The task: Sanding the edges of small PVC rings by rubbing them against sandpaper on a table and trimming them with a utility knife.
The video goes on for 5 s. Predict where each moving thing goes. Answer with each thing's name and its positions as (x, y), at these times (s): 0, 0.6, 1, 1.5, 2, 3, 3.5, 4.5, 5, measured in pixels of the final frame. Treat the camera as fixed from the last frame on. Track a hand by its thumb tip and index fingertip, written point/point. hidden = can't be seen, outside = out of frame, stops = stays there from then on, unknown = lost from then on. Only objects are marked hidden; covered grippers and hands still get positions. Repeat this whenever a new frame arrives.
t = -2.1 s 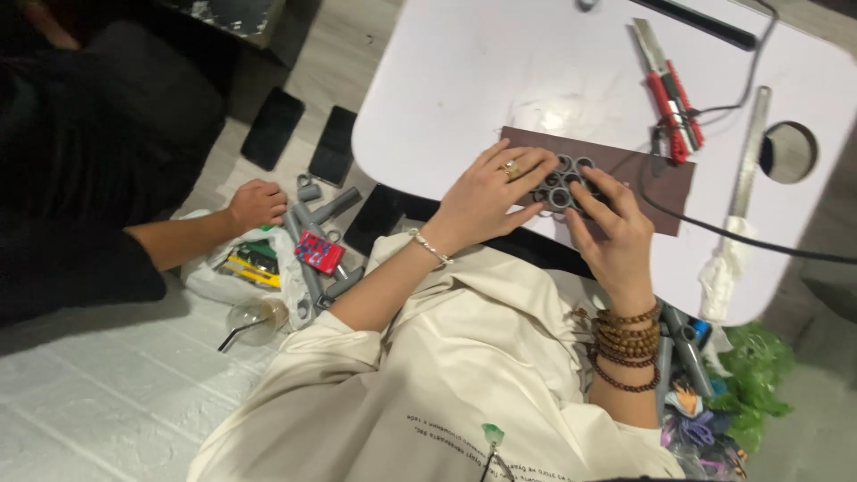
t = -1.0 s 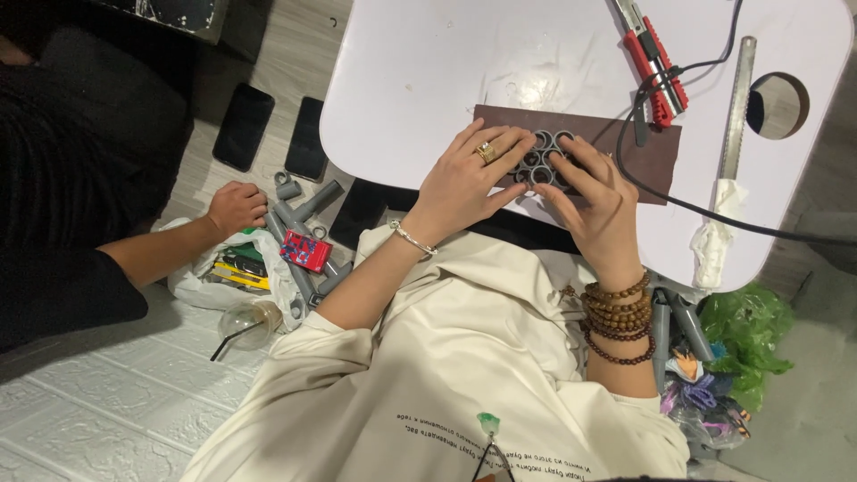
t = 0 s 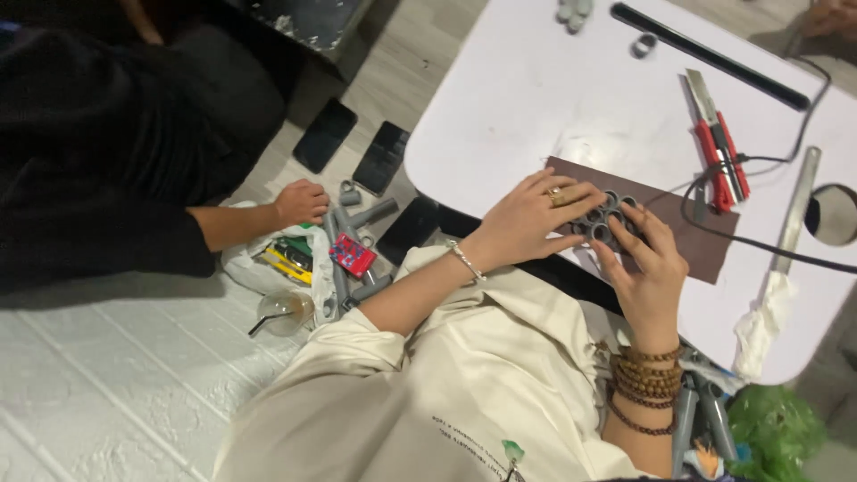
right hand: (592, 240)/(609, 216) (599, 236)/(615, 210) (604, 244)/(629, 208) (606, 249)/(634, 212) (615, 244)/(635, 212) (618, 234)/(617, 216) (614, 240)/(613, 221) (614, 241)/(620, 226) (603, 243)/(618, 223)

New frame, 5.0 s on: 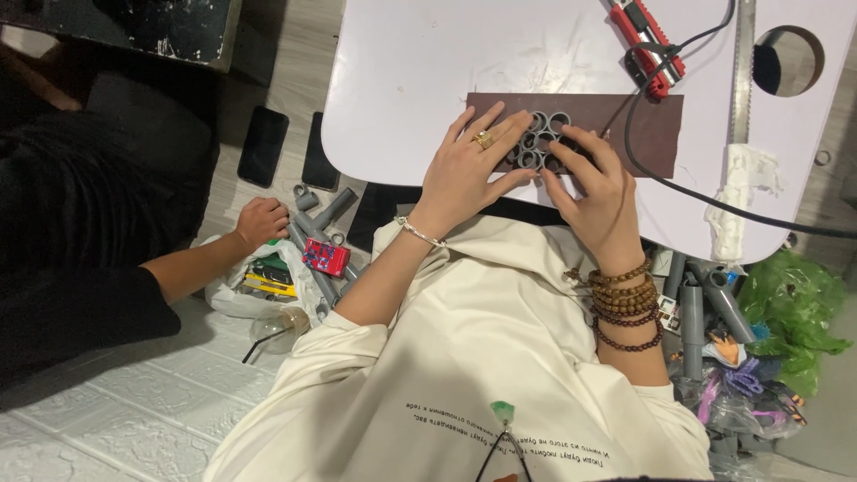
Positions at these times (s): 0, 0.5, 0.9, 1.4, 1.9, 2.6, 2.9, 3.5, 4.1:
left hand: (537, 176)/(533, 117) (536, 176)/(527, 113) (523, 175)/(519, 115) (531, 177)/(526, 114) (518, 169)/(520, 105) (518, 167)/(514, 101) (517, 174)/(517, 107) stops
right hand: (544, 167)/(550, 141) (540, 170)/(548, 141) (540, 169)/(556, 131) (540, 170)/(548, 131) (574, 154)/(581, 126) (561, 161)/(566, 132) (566, 168)/(566, 137) (563, 171)/(564, 137) (558, 172)/(561, 138)

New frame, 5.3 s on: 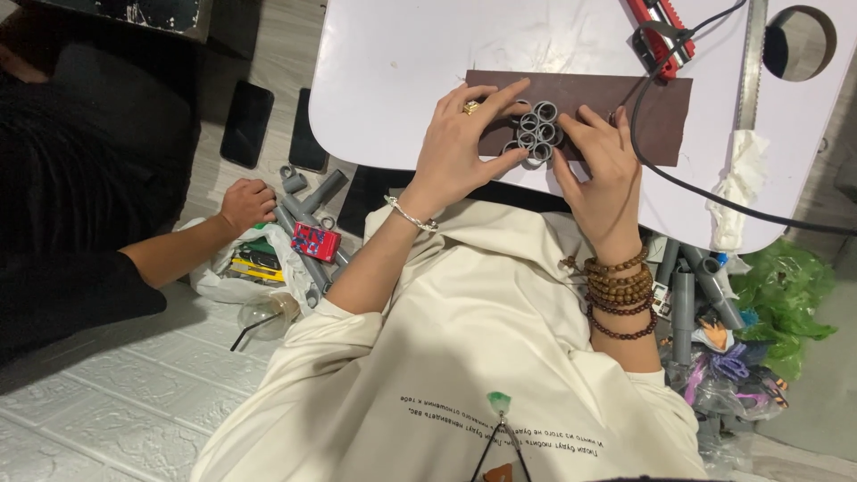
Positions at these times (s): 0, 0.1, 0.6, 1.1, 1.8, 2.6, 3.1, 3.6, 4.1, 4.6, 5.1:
cluster of gray PVC rings: (536, 133) (537, 133) (537, 134) (534, 135) (544, 127) (518, 114) (519, 107) (513, 99) (506, 101) (507, 102) (533, 110)
left hand: (523, 157)/(525, 83) (523, 156)/(525, 84) (522, 156)/(525, 86) (520, 161)/(527, 91) (509, 146)/(513, 123) (517, 143)/(499, 130) (503, 130)/(503, 120) (498, 123)/(501, 120) (498, 122)/(495, 125) (494, 126)/(497, 125) (493, 125)/(497, 113)
right hand: (557, 154)/(560, 118) (556, 155)/(560, 119) (558, 155)/(561, 121) (555, 155)/(557, 120) (566, 156)/(580, 122) (535, 137)/(532, 117) (547, 123)/(530, 95) (510, 168)/(505, 141) (530, 157)/(539, 117) (557, 143)/(592, 98) (545, 151)/(567, 105)

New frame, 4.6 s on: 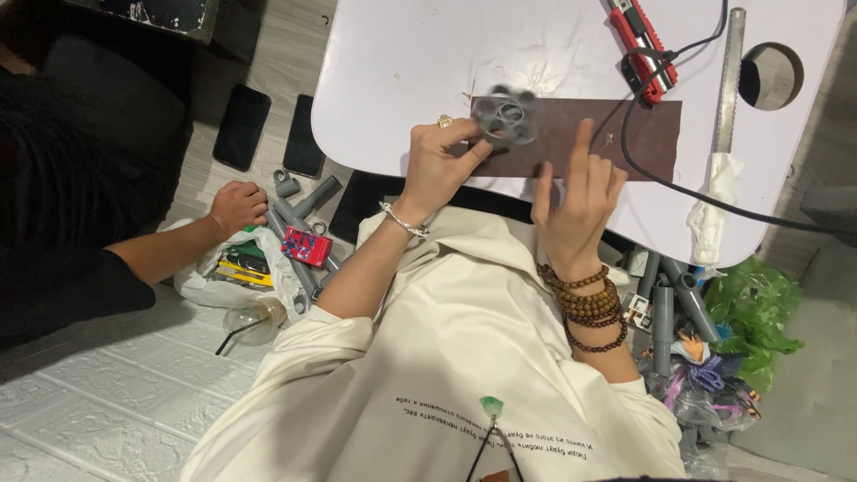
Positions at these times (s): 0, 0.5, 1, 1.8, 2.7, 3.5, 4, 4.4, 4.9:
cluster of gray PVC rings: (506, 116) (529, 126) (518, 133) (517, 123) (508, 118) (510, 117) (512, 119) (507, 115) (509, 123)
left hand: (493, 138)/(495, 138) (491, 138)/(496, 127) (504, 154)/(508, 143) (498, 142)/(498, 142) stops
right hand: (551, 158)/(586, 118) (539, 165)/(562, 123) (518, 152)/(544, 121) (526, 168)/(538, 129) (510, 182)/(519, 148) (511, 178)/(521, 145) (521, 161)/(541, 119) (522, 167)/(544, 126) (516, 159)/(528, 120)

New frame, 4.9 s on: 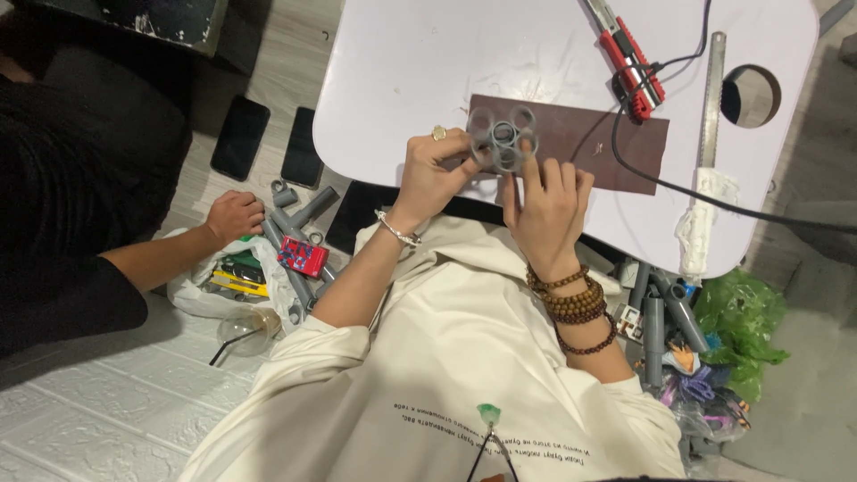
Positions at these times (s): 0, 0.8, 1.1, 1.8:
right hand: (509, 170)/(521, 133) (526, 175)/(530, 140) (526, 183)/(541, 148) (510, 176)/(544, 139)

